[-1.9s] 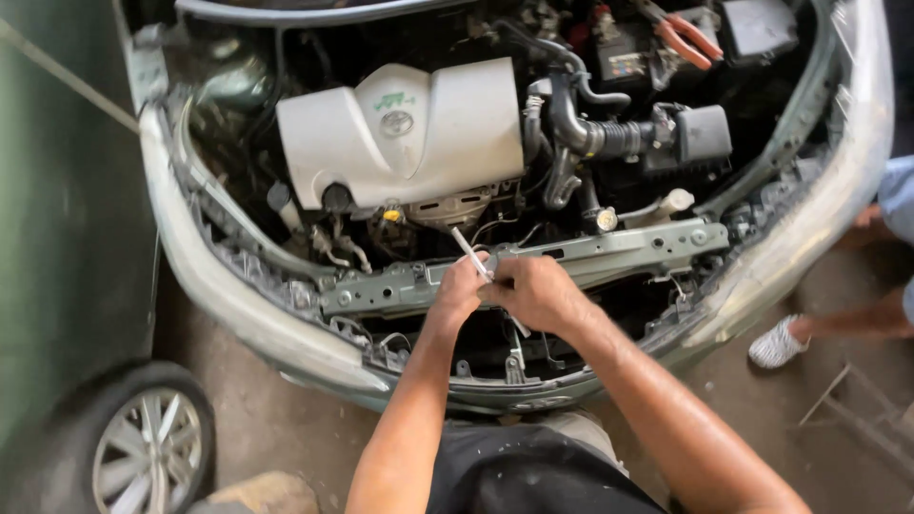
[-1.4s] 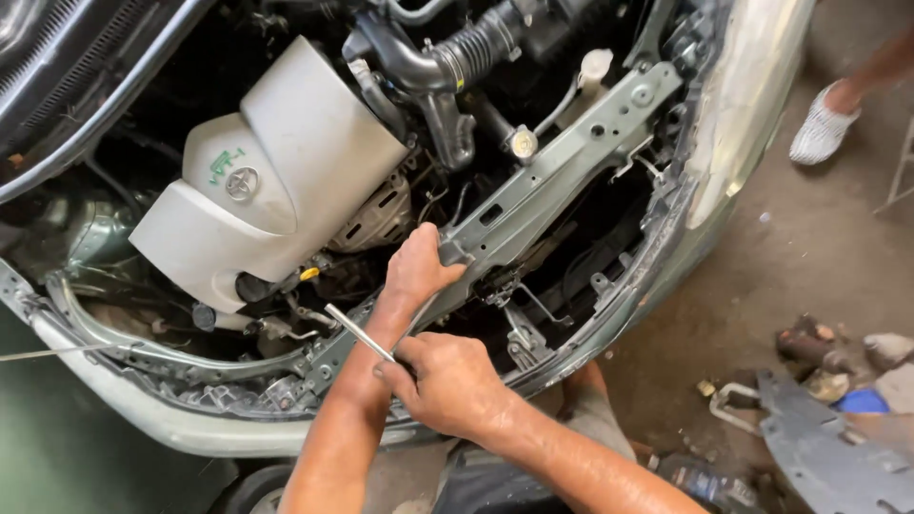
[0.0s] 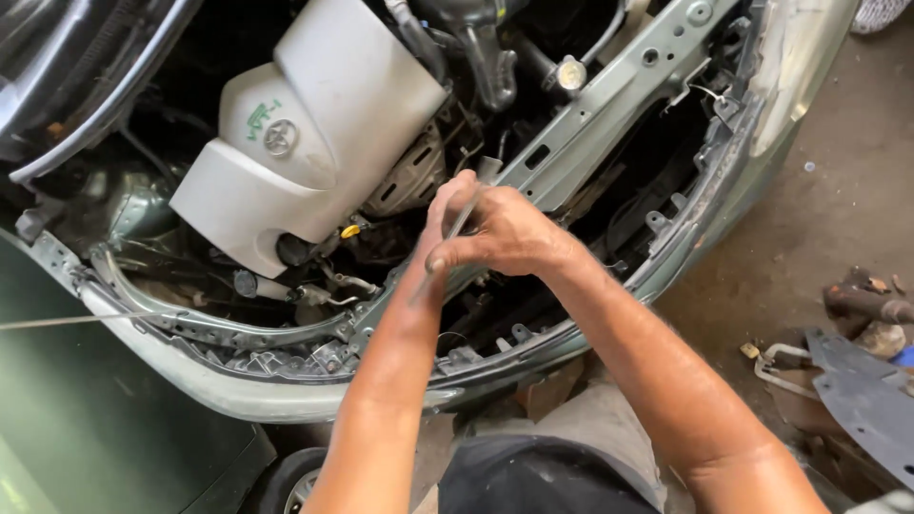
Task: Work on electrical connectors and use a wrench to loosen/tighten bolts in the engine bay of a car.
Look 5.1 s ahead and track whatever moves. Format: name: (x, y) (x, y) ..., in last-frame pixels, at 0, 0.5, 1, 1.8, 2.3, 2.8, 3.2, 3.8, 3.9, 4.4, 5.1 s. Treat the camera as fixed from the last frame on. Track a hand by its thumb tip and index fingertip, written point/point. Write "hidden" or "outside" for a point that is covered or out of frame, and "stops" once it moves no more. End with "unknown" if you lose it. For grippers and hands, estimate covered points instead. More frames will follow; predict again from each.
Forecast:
metal T-handle socket wrench: (457, 228) (439, 247) (447, 248) (454, 222) (469, 241) (478, 276) (489, 254) (486, 265) (484, 264) (464, 272) (455, 278)
left hand: (498, 240)/(469, 221) (502, 221)/(472, 211) (496, 214)/(477, 209) (493, 211)/(486, 207) (490, 251)/(483, 226) (492, 223)/(480, 215) (501, 233)/(474, 217) (491, 235)/(474, 221) (492, 236)/(474, 221) (492, 232)/(475, 220) (497, 239)/(475, 219)
right hand: (434, 267)/(445, 242) (409, 252)/(401, 220) (438, 265)/(440, 242) (428, 247)/(434, 198) (416, 251)/(418, 218) (416, 265)/(448, 255) (458, 312)/(461, 245) (469, 321)/(466, 253) (470, 332)/(470, 264) (432, 313)/(472, 261) (430, 304)/(469, 260)

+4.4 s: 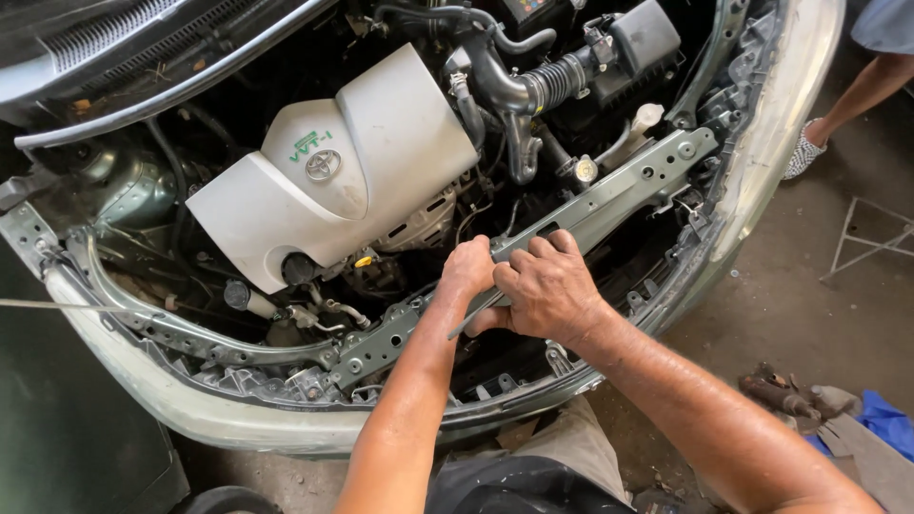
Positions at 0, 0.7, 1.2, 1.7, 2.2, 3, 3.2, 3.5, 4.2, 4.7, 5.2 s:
metal T-handle socket wrench: (483, 300) (475, 304) (475, 301) (478, 291) (559, 378) (573, 409) (592, 383) (620, 309) (581, 244) (602, 268) (610, 270)
left hand: (500, 268)/(482, 254) (507, 274)/(486, 253) (508, 271)/(489, 256) (467, 355)/(447, 341) (381, 383)/(354, 366) (385, 377)/(345, 339) (385, 375)/(345, 331) (386, 371)/(348, 331) (391, 379)/(350, 336) (423, 345)/(377, 298) (477, 325)/(451, 271)
right hand: (473, 331)/(517, 286) (474, 322)/(512, 285) (456, 313)/(509, 300) (501, 289)/(516, 283) (602, 380)/(613, 376) (618, 439)/(620, 433) (641, 417)/(639, 409) (649, 330)/(656, 323) (590, 264)/(606, 270) (612, 279)/(624, 283) (623, 284)/(631, 280)

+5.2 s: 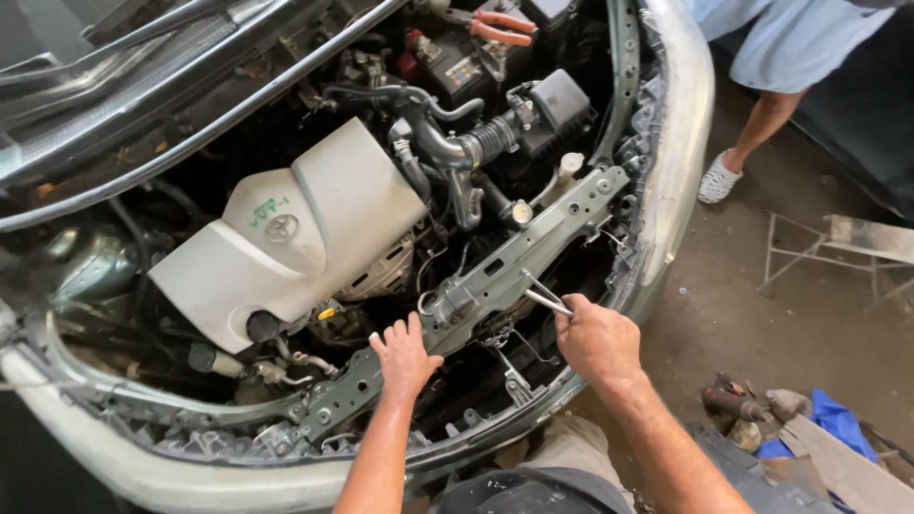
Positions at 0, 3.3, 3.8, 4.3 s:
right hand: (558, 308)/(566, 305) (510, 204)/(494, 199) (505, 211)/(496, 201) (494, 289)/(486, 271)

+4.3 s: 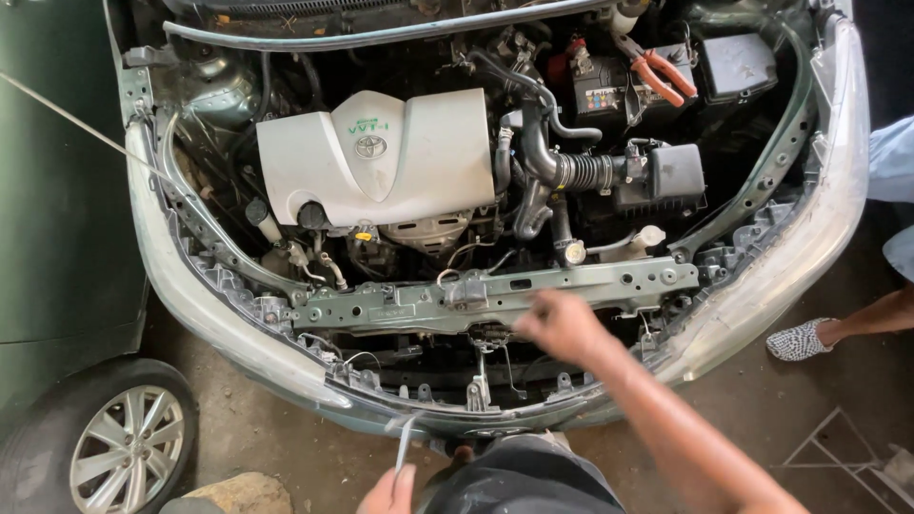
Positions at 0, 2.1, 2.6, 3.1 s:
metal T-handle socket wrench: hidden (528, 296) (501, 133) outside
right hand: (526, 316)/(530, 296) (590, 273)/(588, 267) (570, 112)/(565, 109) outside

